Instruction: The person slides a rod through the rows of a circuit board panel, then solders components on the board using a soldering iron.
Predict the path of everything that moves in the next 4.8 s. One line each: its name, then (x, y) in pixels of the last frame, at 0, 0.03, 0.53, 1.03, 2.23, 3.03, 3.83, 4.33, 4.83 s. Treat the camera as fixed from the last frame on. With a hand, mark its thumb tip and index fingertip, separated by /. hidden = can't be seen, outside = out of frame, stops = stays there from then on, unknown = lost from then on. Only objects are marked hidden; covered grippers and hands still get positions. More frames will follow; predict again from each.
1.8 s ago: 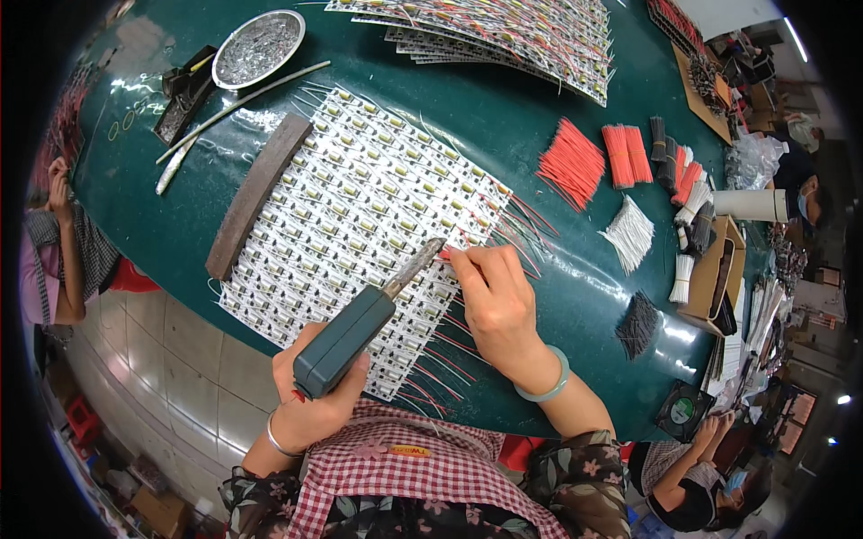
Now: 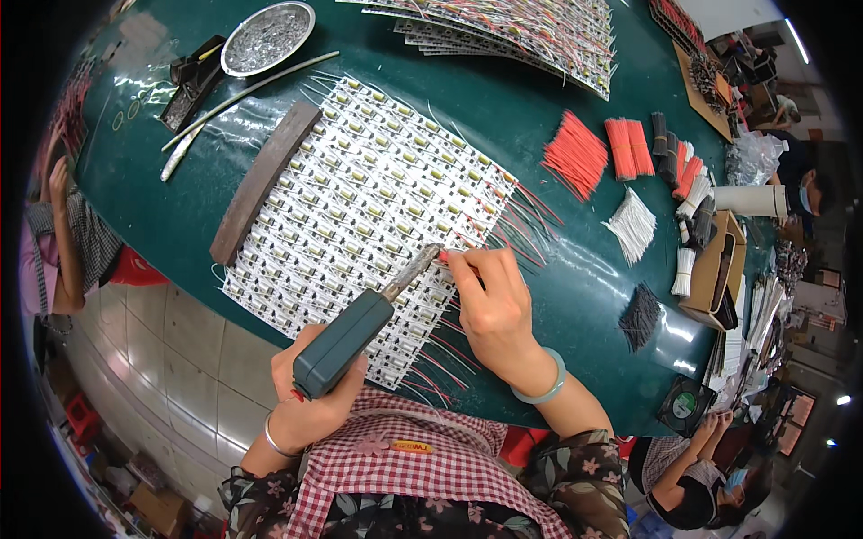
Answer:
green soldering iron: (361, 322) (361, 322) (358, 323) (352, 324) (354, 340) (343, 346) (348, 354) (342, 355) (335, 358)
small bunch of red wires: (445, 256) (445, 256) (443, 255) (444, 263) (433, 271) (430, 285) (424, 286) (425, 287) (421, 304)
left hand: (361, 359)/(351, 338) (361, 359)/(351, 339) (358, 362)/(348, 347) (353, 367)/(346, 342) (352, 376)/(340, 358) (343, 383)/(332, 361) (347, 386)/(336, 367) (345, 390)/(334, 371) (337, 395)/(328, 373)
right hand: (462, 282)/(457, 254) (462, 282)/(457, 254) (459, 282)/(456, 253) (461, 285)/(458, 259) (452, 297)/(445, 270) (446, 314)/(440, 287) (445, 313)/(434, 287) (444, 313)/(435, 287) (441, 327)/(434, 302)

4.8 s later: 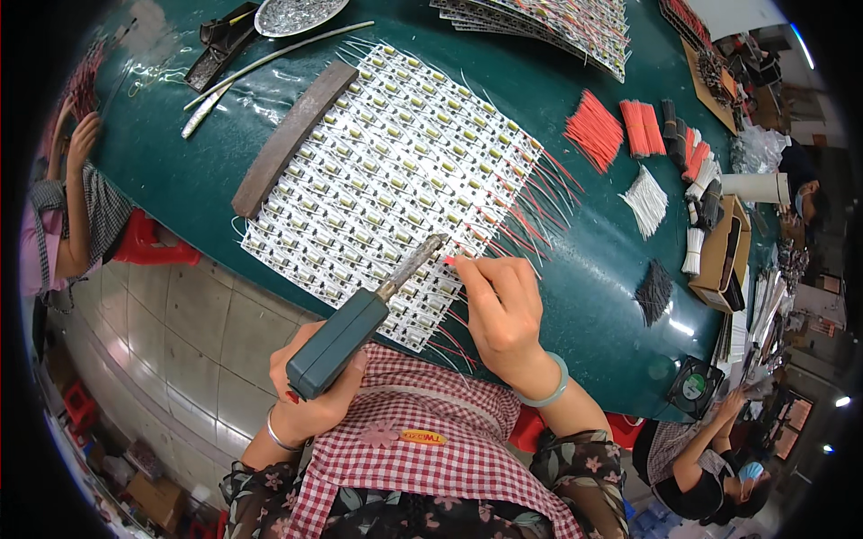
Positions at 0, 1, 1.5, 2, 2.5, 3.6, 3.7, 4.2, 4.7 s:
green soldering iron: (359, 318) (366, 328) (359, 330) (360, 330) (352, 327) (386, 325) (392, 333) (380, 313) (386, 306)
left hand: (359, 358)/(350, 333) (360, 363)/(349, 343) (357, 365)/(347, 344) (359, 364)/(351, 344) (353, 368)/(347, 345) (387, 365)/(366, 329) (390, 369)/(370, 334) (380, 366)/(369, 335) (388, 368)/(380, 325)
right hand: (468, 287)/(465, 258) (465, 293)/(455, 262) (464, 291)/(456, 262) (460, 287)/(456, 265) (460, 287)/(460, 265) (397, 365)/(391, 353) (395, 365)/(391, 354) (389, 370)/(386, 356) (395, 375)/(391, 361)

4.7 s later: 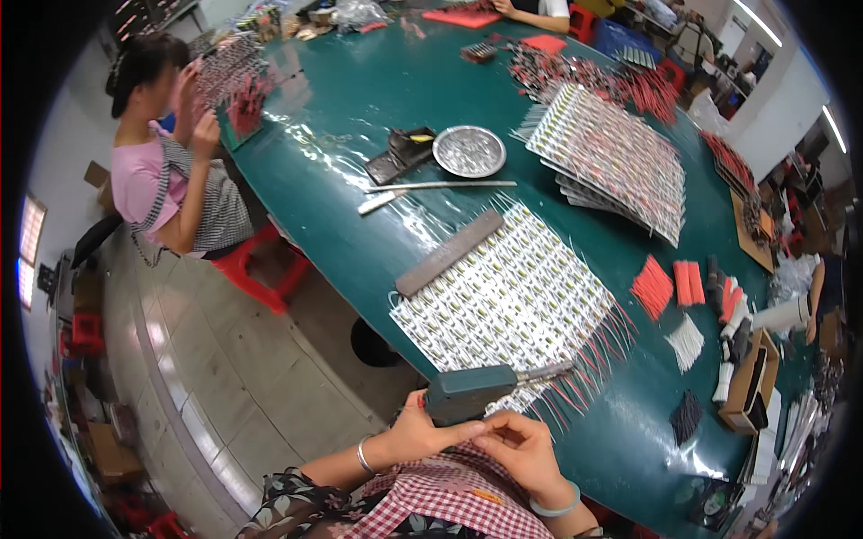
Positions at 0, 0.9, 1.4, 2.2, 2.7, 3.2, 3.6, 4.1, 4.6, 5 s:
green soldering iron: (489, 384) (430, 395) (446, 406) (440, 409) (430, 413) (432, 421) (433, 422) (425, 423) (420, 429) (421, 434)
small bunch of red wires: hidden (523, 380) (521, 378) (522, 378) (516, 386) (510, 387) (511, 388) (513, 389) (503, 398) (502, 398)
left hand: (479, 428)/(478, 399) (429, 430)/(426, 409) (437, 432)/(437, 415) (433, 434)/(431, 420) (423, 442)/(424, 424) (423, 443)/(422, 428) (425, 444)/(420, 430) (419, 446)/(419, 430) (413, 451)/(413, 434) (414, 455)/(412, 439)
right hand: (477, 438)/(477, 428) (530, 392)/(530, 380) (531, 394)/(531, 378) (530, 394)/(530, 377) (526, 402)/(526, 385) (520, 406)/(520, 387) unknown

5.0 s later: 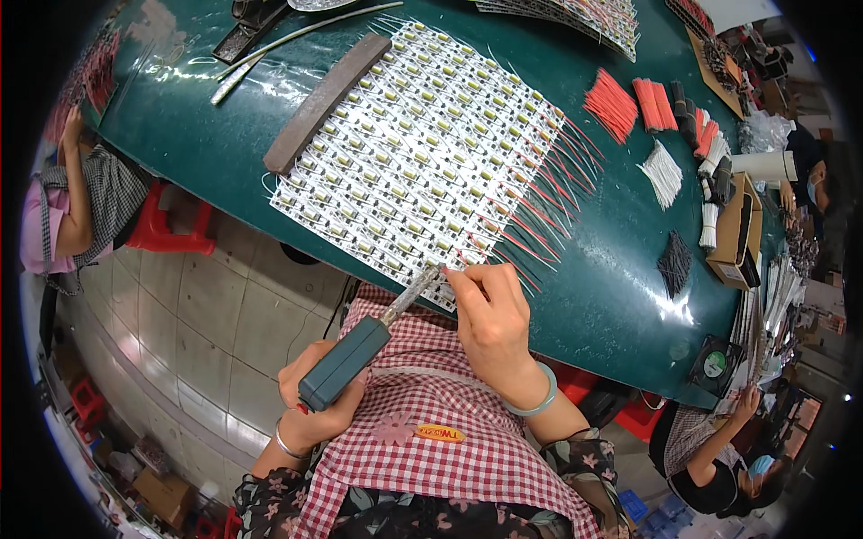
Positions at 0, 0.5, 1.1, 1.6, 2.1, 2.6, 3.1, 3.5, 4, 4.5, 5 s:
green soldering iron: (361, 344) (353, 347) (349, 354) (354, 360) (335, 355) (332, 318) (363, 274) (406, 264) (398, 268) (392, 272) (380, 263)
small bunch of red wires: (446, 271) (446, 270) (440, 287) (438, 288) hidden hidden hidden hidden hidden hidden hidden
small bunch of white wires: hidden hidden hidden hidden hidden hidden hidden hidden (644, 170) (652, 173) (622, 158)
left hand: (361, 372)/(351, 354) (357, 375)/(348, 356) (349, 382)/(340, 363) (352, 386)/(344, 372) (344, 389)/(336, 369) (348, 348)/(340, 321) (368, 307)/(356, 282) (414, 300)/(406, 297) (403, 301)/(385, 289) (406, 312)/(392, 295) (398, 305)/(386, 279)
right hand: (465, 294)/(456, 270) (466, 294)/(455, 272) (457, 305)/(448, 285) (457, 307)/(447, 286) (459, 304)/(451, 283) (595, 175)/(598, 168) (636, 189)/(648, 173) (639, 183)/(642, 180) (647, 186)/(648, 172) (660, 192)/(660, 177) (631, 193)/(628, 188)

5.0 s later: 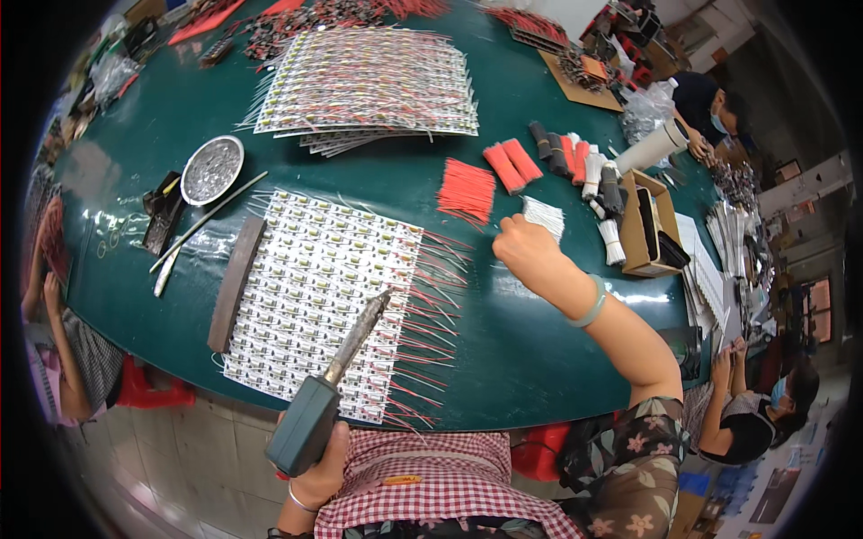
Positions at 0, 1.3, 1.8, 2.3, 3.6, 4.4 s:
green soldering iron: (316, 402) (342, 282) (353, 280) (343, 283) (350, 302) (336, 312)
small bunch of white wires: (498, 229) (406, 233) (405, 234) (405, 233) (402, 246) (399, 258)
left hand: (339, 429)/(325, 412) (352, 318)/(340, 306) (357, 312)/(350, 303) (354, 318)/(345, 305) (353, 335)/(343, 325) (348, 347)/(337, 333)
right hand: (517, 256)/(512, 253) (423, 252)/(412, 233) (423, 254)/(411, 233) (423, 253)/(411, 233) (419, 266)/(407, 245) (418, 276)/(408, 253)

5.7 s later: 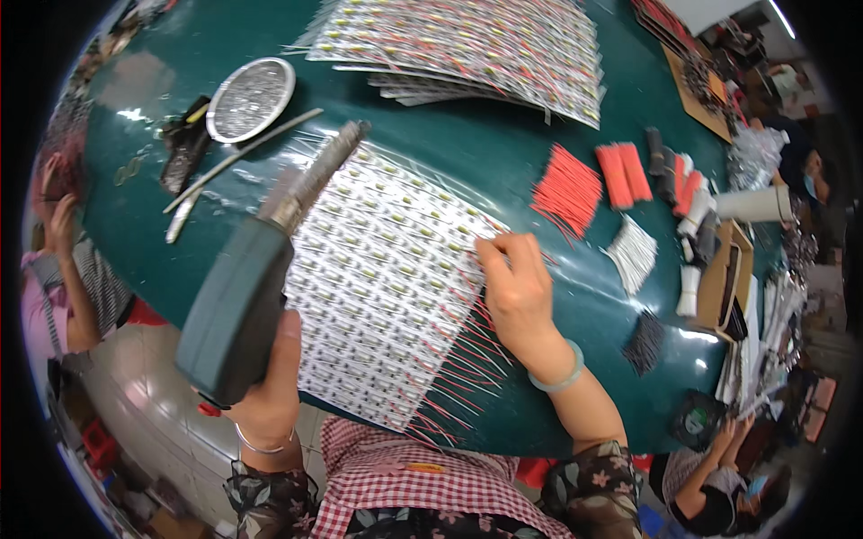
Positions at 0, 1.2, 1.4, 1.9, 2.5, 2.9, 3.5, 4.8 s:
green soldering iron: (252, 267) (353, 306) (366, 314) (387, 320) (392, 320) (382, 323) (390, 316) (376, 338)
small bunch of white wires: (477, 241) (466, 261) (466, 263) (468, 262) (468, 258) (467, 257) (467, 257) (459, 274)
left hand: (282, 317)/(248, 296) (375, 360)/(362, 341) (381, 364)/(368, 345) (389, 361)/(381, 348) (387, 358)/(375, 351) (381, 361)/(371, 346) (388, 357)/(377, 347) (375, 375)/(365, 363)
right hand: (490, 270)/(483, 240) (482, 279)/(475, 262) (482, 285)/(475, 264) stops

